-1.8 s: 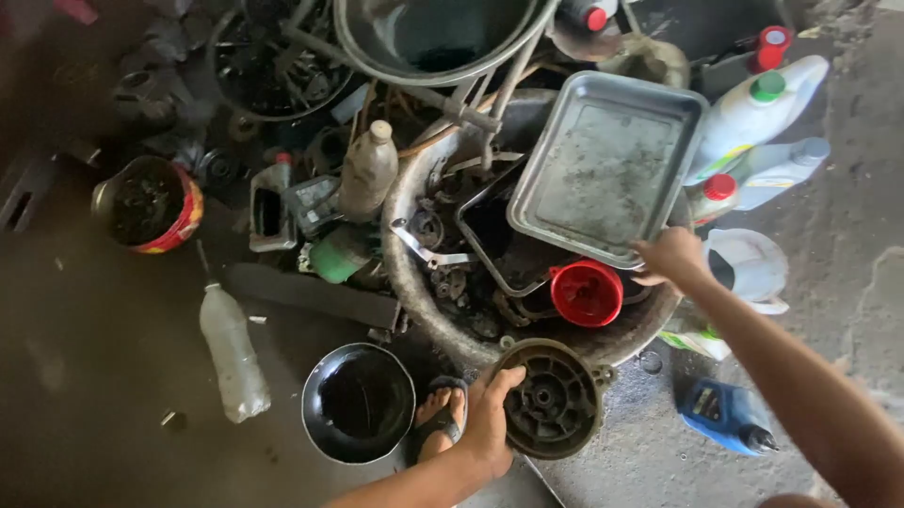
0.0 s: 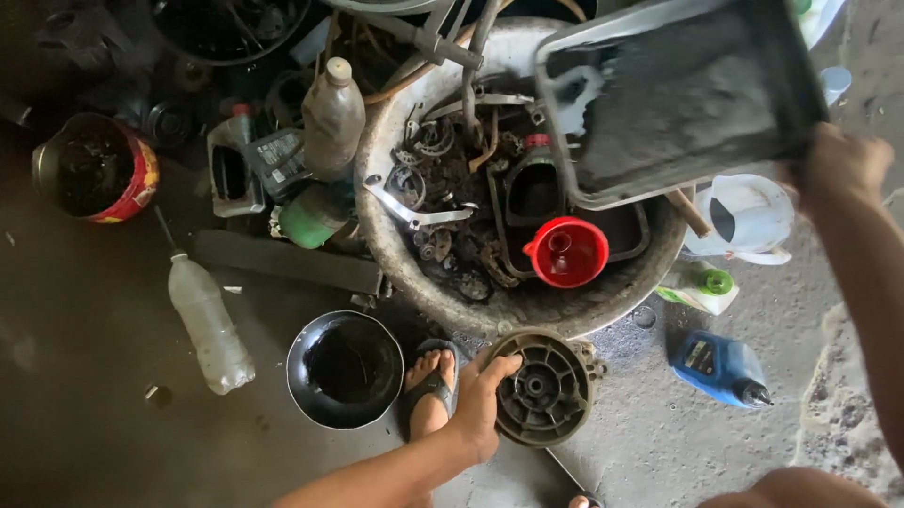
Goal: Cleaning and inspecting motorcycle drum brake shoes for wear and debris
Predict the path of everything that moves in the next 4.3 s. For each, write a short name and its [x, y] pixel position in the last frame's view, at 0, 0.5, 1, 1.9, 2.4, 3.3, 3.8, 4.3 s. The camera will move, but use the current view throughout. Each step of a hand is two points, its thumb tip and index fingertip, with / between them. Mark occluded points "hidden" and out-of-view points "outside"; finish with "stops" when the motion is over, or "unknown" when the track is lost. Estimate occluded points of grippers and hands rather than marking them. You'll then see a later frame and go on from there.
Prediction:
round ribbed brake backing plate: [537, 388] [526, 383] [529, 379] [535, 387] [529, 392] [537, 403] [540, 406] [527, 402]
dark oily metal tray: [678, 99] hidden hidden [799, 293] stops
deep black rectangular tray: [600, 226] [600, 226] [600, 226] [600, 226] [584, 176] [735, 140] [645, 167] [604, 165]
cut-open oil bottle with red cap: [534, 190] [534, 190] [534, 190] [534, 190] [545, 174] [715, 92] [609, 160] [576, 170]
left hand: [516, 361]/[515, 355] [505, 355]/[507, 350] [507, 354]/[503, 349] [517, 360]/[520, 348] [512, 365]/[514, 359] [522, 375]/[525, 366] [525, 376]/[529, 368] [513, 374]/[517, 365]

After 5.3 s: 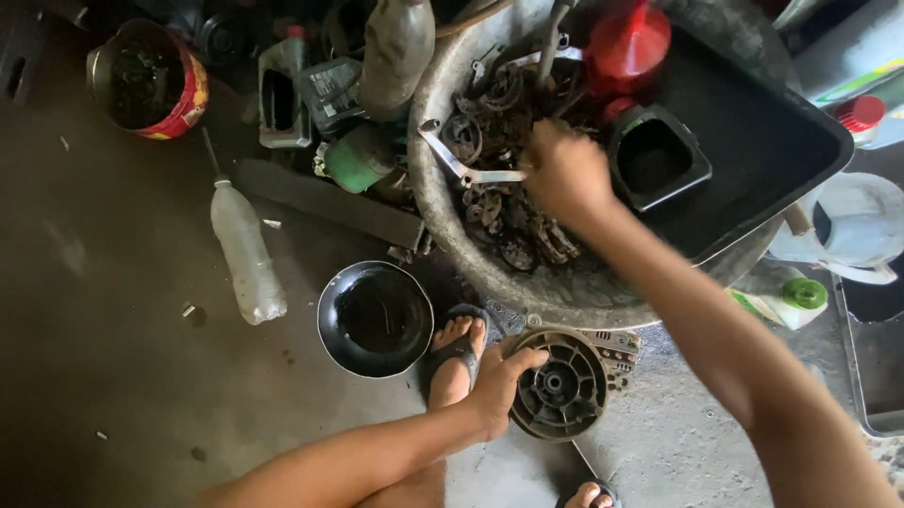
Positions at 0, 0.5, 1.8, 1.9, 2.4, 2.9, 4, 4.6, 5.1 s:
round ribbed brake backing plate: [555, 384] [550, 385] [540, 400] [546, 399] [557, 406] [558, 405] [567, 410] [554, 396] [539, 396]
curved brake shoe: hidden [535, 238] [581, 239] [581, 229] [560, 238] [563, 232] [596, 251] [600, 252] [611, 222]
left hand: [543, 354]/[541, 345] [539, 357]/[539, 354] [540, 373]/[532, 368] [541, 373]/[532, 374] [546, 378]/[531, 381] [547, 377]/[526, 380] [553, 379]/[531, 383] [539, 371]/[530, 374] [527, 370]/[518, 376]
right hand: [531, 158]/[540, 158] [478, 213]/[498, 220] [632, 248]/[616, 219] [630, 248]/[621, 215] [625, 240]/[598, 205] [626, 239]/[598, 201] [646, 251]/[658, 231] [588, 178]/[557, 190] [515, 226]/[502, 219]

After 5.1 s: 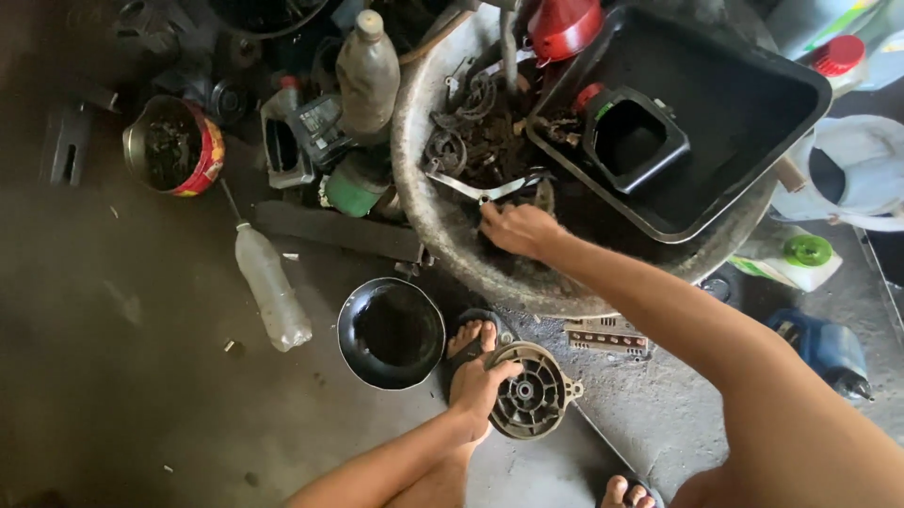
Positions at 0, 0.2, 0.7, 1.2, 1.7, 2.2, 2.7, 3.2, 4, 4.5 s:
round ribbed brake backing plate: [525, 389] [522, 391] [525, 388] [533, 393] [536, 395] [534, 397] [538, 396] [562, 403] stops
curved brake shoe: [576, 211] [576, 197] [577, 158] [577, 214] [571, 216] [557, 216] [553, 223] [557, 245] [546, 241] [498, 203]
grimy curved brake shoe: [497, 219] [508, 194] [544, 128] [544, 197] [533, 201] [521, 195] [513, 204] [518, 204] [466, 229] [472, 258]
left hand: [519, 366]/[515, 374] [517, 367]/[511, 370] [521, 365]/[514, 375] [529, 369]/[520, 380] [530, 370]/[518, 382] [527, 372]/[523, 374] [542, 389]/[535, 375] [493, 293]/[494, 296] [435, 220]/[448, 208] [452, 216]/[469, 206]
right hand: [503, 229]/[491, 224] [512, 216]/[493, 185] [558, 117]/[544, 97] [547, 190]/[526, 164] [537, 200]/[515, 169] [524, 192]/[507, 152] [516, 196]/[494, 153] [516, 205]/[508, 171] [536, 231]/[536, 217] [483, 251]/[509, 147]

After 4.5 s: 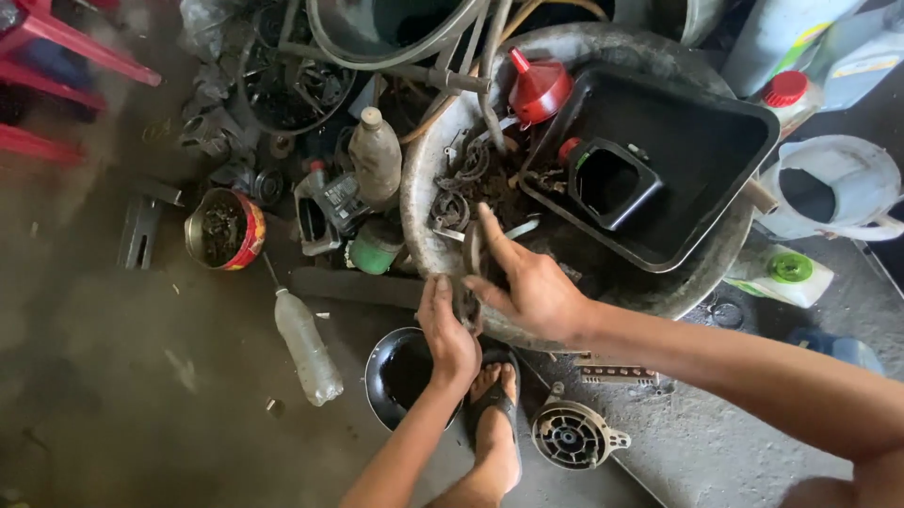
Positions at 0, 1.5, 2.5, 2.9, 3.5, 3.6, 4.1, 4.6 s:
curved brake shoe: [475, 254] [515, 231] [489, 255] [489, 249] [496, 242] [499, 239] [490, 245] [480, 266]
grimy curved brake shoe: [463, 303] [464, 286] [434, 280] [437, 282] [483, 277] [485, 276] [462, 279] [459, 270]
left hand: [441, 269]/[458, 258] [428, 288]/[456, 286] [470, 287]/[437, 287] [481, 288]/[442, 287] [459, 283]/[475, 253] [475, 283]/[487, 262] [484, 289]/[460, 271] [484, 286]/[471, 251]
right hand: [468, 296]/[477, 208] [507, 234]/[525, 198] [491, 256]/[500, 195] [479, 275]/[498, 193] [500, 267]/[501, 211] [508, 267]/[505, 210] [488, 283]/[483, 235] [496, 276]/[502, 239]

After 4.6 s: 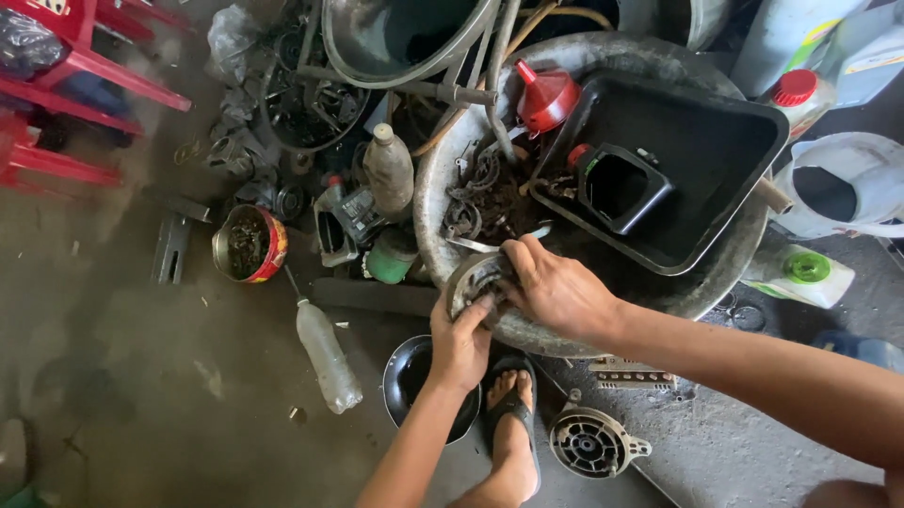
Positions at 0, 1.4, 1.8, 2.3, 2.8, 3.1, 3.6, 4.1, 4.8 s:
curved brake shoe: [487, 275] [471, 259] [453, 282] [465, 278] [464, 275] [461, 285] stops
grimy curved brake shoe: [468, 279] [435, 311] [464, 255] [510, 214] [507, 229] [509, 246] [513, 255] stops
left hand: [492, 295]/[479, 261] [437, 277]/[453, 264] [433, 274]/[454, 252] [434, 295]/[444, 261] [452, 281]/[454, 272] [417, 278]/[456, 303] [442, 273]/[456, 276] [471, 291]/[446, 271] [439, 295]/[450, 296]
right hand: [503, 285]/[509, 249] [482, 318]/[454, 262] [488, 285]/[467, 234] [519, 237]/[504, 215] [507, 255]/[497, 249] [507, 267]/[494, 266] [507, 269]/[500, 273] [504, 279]/[514, 294] [499, 277]/[510, 284]

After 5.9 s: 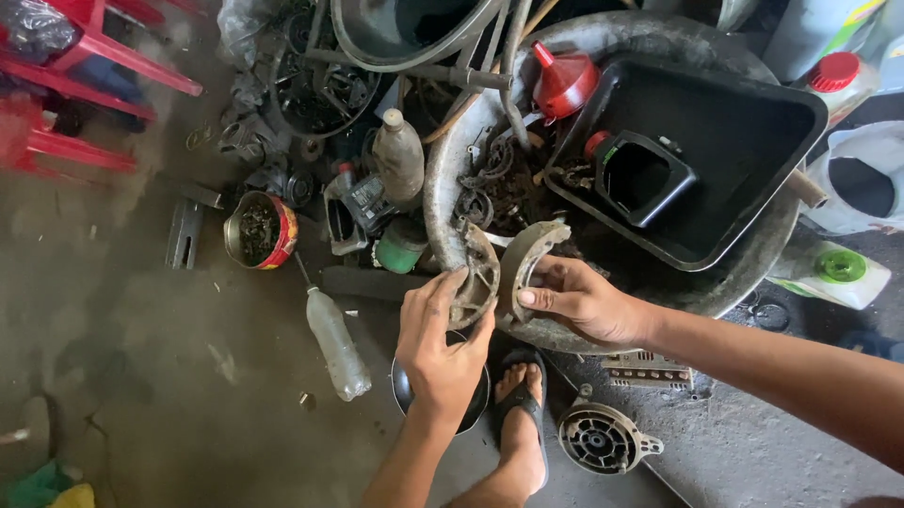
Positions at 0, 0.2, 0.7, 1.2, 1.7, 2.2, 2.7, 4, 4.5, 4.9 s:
round ribbed brake backing plate: [599, 439] [599, 439] [599, 439] [602, 431] [607, 438] [616, 437] [713, 349] hidden hidden hidden
curved brake shoe: [477, 278] [476, 276] [523, 259] [555, 247] [555, 247] [555, 247] [555, 247] hidden hidden hidden
grimy curved brake shoe: [524, 258] [523, 258] [557, 273] [570, 276] [570, 276] [570, 276] [570, 276] hidden hidden hidden
blue oil bottle with black nozzle: [873, 346] [873, 346] [873, 346] [873, 346] [873, 346] [896, 338] outside hidden hidden hidden
left hand: [489, 292]/[460, 271] [487, 292]/[459, 270] [535, 308]/[532, 284] [585, 419]/[581, 381] [590, 427]/[583, 398] [600, 446]/[592, 418] [668, 325]/[680, 305] unknown
right hand: [520, 296]/[503, 291] [519, 297]/[503, 293] [547, 292]/[551, 307] [617, 347]/[629, 336] [805, 457]/[845, 454] [841, 367]/outside [863, 372]/outside unknown

